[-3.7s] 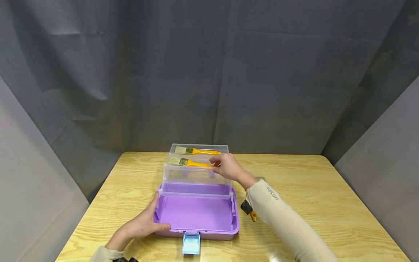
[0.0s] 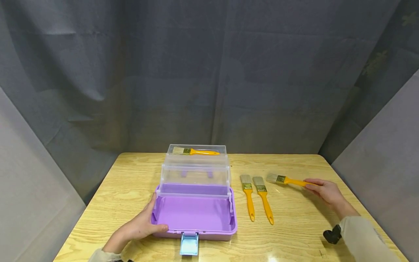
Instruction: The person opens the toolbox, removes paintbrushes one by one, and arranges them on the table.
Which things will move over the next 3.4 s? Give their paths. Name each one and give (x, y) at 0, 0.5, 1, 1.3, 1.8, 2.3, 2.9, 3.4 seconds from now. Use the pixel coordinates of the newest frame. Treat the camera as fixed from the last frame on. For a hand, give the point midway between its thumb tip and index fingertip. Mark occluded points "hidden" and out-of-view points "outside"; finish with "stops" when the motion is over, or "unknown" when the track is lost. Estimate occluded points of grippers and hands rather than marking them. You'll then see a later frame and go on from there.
yellow-handled paintbrush: (292, 181) (287, 191) (282, 194) (280, 194) stops
right hand: (306, 181) (299, 194) (290, 201) (286, 201) (286, 202) (289, 203) (282, 183) (258, 161)

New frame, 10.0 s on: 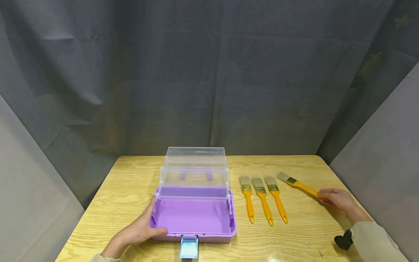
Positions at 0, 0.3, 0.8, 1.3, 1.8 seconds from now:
yellow-handled paintbrush: (302, 187) (298, 191) (293, 193) stops
right hand: (319, 192) (313, 199) (303, 202) stops

